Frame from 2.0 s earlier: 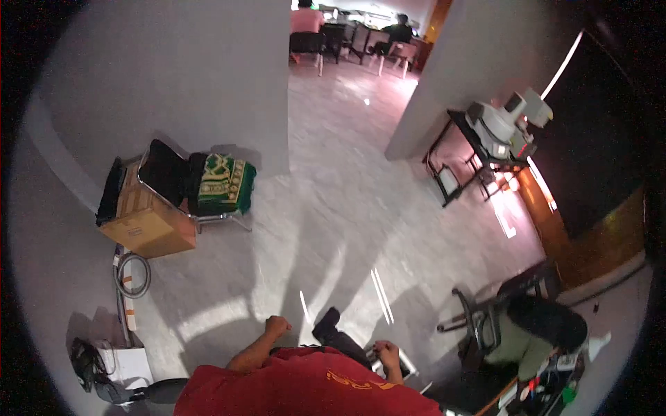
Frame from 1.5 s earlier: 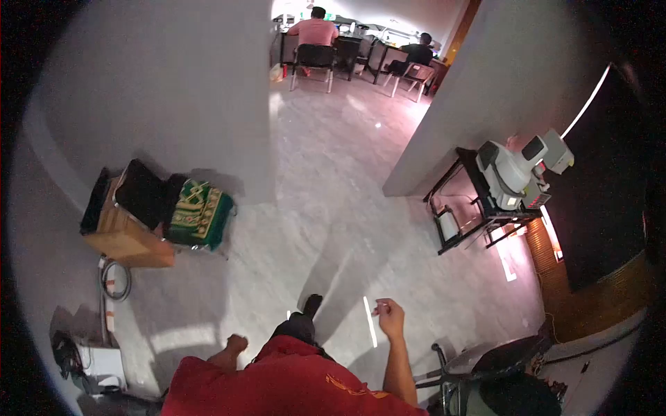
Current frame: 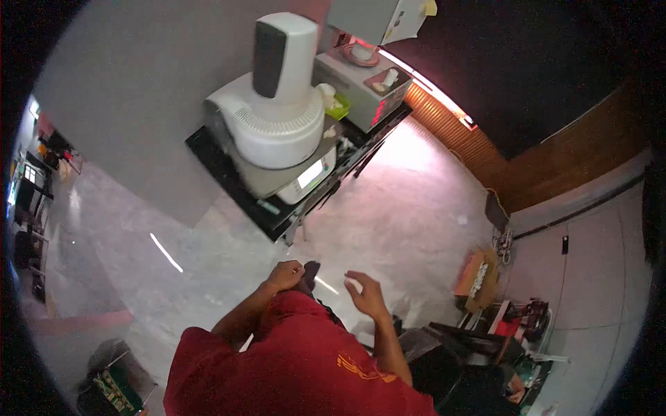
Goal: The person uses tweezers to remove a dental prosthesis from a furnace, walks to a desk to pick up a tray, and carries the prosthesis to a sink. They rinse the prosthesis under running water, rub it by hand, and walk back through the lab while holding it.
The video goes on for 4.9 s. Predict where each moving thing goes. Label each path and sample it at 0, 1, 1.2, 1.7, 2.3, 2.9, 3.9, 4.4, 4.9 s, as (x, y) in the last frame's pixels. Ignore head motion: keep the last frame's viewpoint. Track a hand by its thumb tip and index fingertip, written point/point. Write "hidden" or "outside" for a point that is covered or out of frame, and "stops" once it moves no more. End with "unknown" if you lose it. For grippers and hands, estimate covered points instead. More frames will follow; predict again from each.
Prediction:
metal tweezers: hidden hidden hidden hidden (398, 144) (422, 127) (449, 107) (423, 65) (392, 45)
left hand: (304, 270)/(300, 266) (378, 151)/(367, 142) (374, 145)/(363, 139) (370, 140)/(358, 140) (411, 151)/(404, 150) (419, 131)/(416, 130) (359, 150)/(360, 157) (358, 151)/(360, 161) (357, 152)/(361, 162)
right hand: (347, 282)/(348, 273) (467, 170)/(465, 168) (458, 159)/(457, 158) (445, 142)/(443, 140) (419, 141)/(413, 143) (422, 128)/(418, 133) (450, 111)/(445, 108) (428, 69)/(426, 67) (397, 48)/(394, 46)

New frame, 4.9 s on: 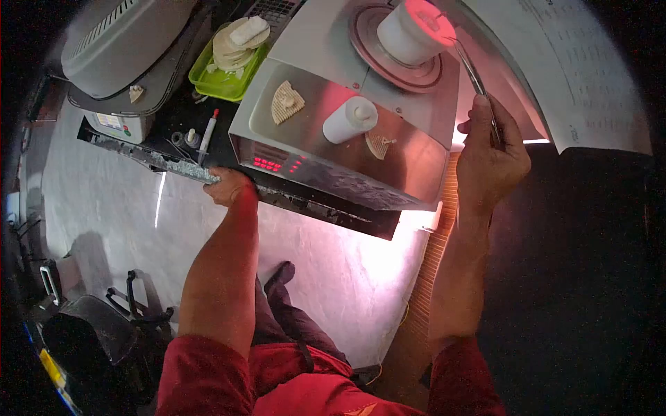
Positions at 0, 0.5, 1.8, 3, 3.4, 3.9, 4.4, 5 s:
metal tweezers: (476, 83) (481, 71) (469, 61) (481, 84) (466, 175) (436, 201) (432, 203) (376, 247)
dental prosthesis on small white firing pad: (431, 20) (431, 20) (431, 20) (439, 31) (446, 131) (412, 158) (407, 160) (406, 161)
right hand: (479, 101)/(482, 97) (486, 85)/(487, 84) (479, 78)/(481, 74) (486, 101)/(491, 96) (468, 190)/(476, 182) (439, 220)/(447, 212) (431, 224)/(441, 217) (380, 260)/(387, 252)

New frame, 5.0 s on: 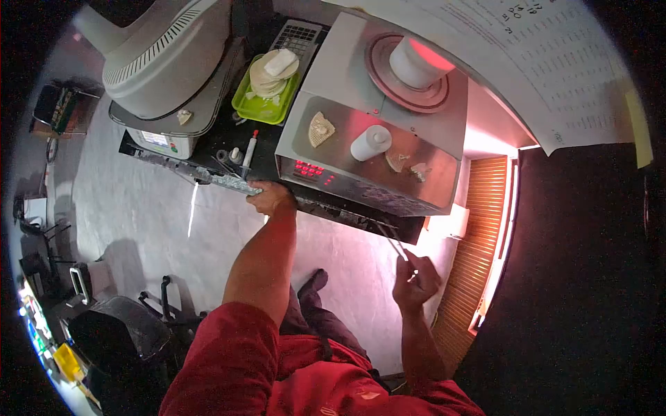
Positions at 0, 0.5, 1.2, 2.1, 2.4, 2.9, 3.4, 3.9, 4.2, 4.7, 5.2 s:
metal tweezers: (398, 246) (367, 225) (365, 223) (372, 249) (372, 256) (374, 261) (376, 262) (379, 265) (379, 269) (381, 275) (382, 275)
beige wedge-shaped honeycomb firing tray with crown: (321, 129) (321, 129) (321, 129) (321, 129) (321, 129) (317, 129) (317, 128) (358, 68) (397, 53) hidden hidden
left hand: (248, 181)/(254, 196) (250, 182)/(253, 197) (249, 181)/(254, 195) (267, 185)/(247, 193) (312, 167)/(294, 148) (314, 147)/(301, 131) (314, 145)/(298, 134) (355, 80)/(338, 67) (403, 54)/(382, 44) (429, 51)/(418, 21) (426, 53)/(414, 25)
right hand: (401, 257)/(407, 250) (370, 230)/(375, 223) (369, 229)/(373, 227) (382, 260)/(384, 257) (382, 269)/(383, 265) (384, 275)/(385, 272) (385, 277)/(387, 273) (387, 281)/(390, 278) (387, 286)/(390, 283) stops

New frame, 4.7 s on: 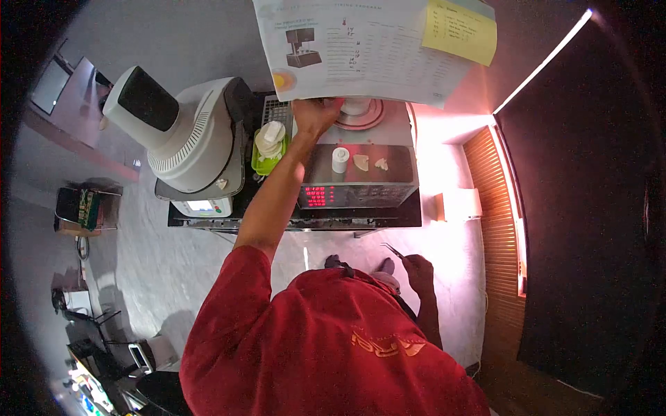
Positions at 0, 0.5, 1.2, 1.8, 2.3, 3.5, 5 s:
metal tweezers: (395, 252) (395, 251) (395, 253) (393, 251) (405, 164) (373, 111) (442, 230)
left hand: (343, 94)/(332, 79) (343, 95)/(331, 82) (339, 108)/(334, 89) (275, 132)/(282, 139) (270, 222)/(272, 237) (256, 227)/(258, 242) (366, 235)/(358, 194)
right hand: (404, 260)/(406, 258) (405, 260)/(406, 259) (404, 262)/(406, 261) (404, 260)/(405, 259) (407, 174)/(410, 170) (383, 124)/(387, 121) (444, 243)/(442, 242)

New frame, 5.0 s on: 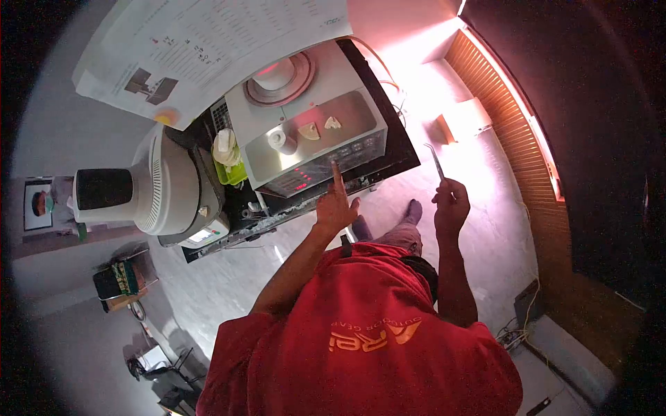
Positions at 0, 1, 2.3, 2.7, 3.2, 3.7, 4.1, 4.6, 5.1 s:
metal tweezers: (438, 167) (437, 175) (442, 182) (420, 186) (336, 206) (288, 211) (278, 191) hidden hidden
left hand: (357, 201)/(329, 163) (356, 192)/(329, 159) (350, 203)/(331, 165) (353, 224)/(342, 204) (344, 270)/(333, 262) (320, 302)/(309, 294) (286, 315)/(278, 307) (261, 327)/(253, 320) (261, 342)/(265, 346)
right hand: (445, 183)/(443, 182) (444, 192)/(444, 192) (449, 198)/(448, 199) (429, 198)/(429, 198) (348, 206)/(349, 206) (294, 209)/(295, 210) (285, 201)/(297, 204) (272, 215)/(286, 212) (230, 307)/(233, 303)

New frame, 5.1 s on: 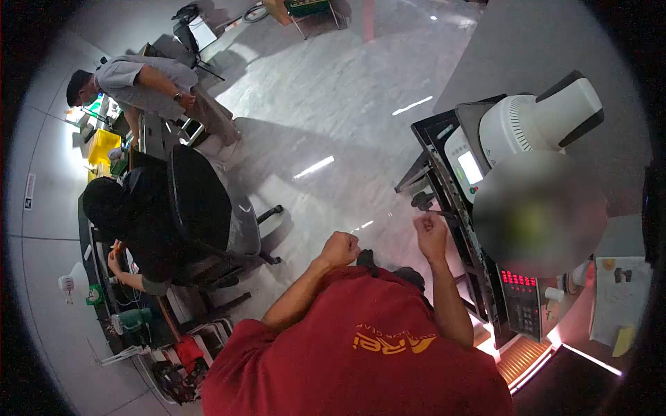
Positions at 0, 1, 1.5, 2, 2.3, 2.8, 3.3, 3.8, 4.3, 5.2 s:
left hand: (358, 248)/(350, 251) (418, 193)/(447, 213) (425, 239)/(410, 247) (414, 241)/(407, 246) (414, 248)/(410, 254) (434, 232)/(432, 215) (502, 207)/(532, 211) (485, 153)/(480, 156) outside/(361, 7) (218, 43)/(217, 47)
right hand: (415, 218)/(420, 221) (504, 286)/(496, 269) (570, 348)/(577, 343) unknown

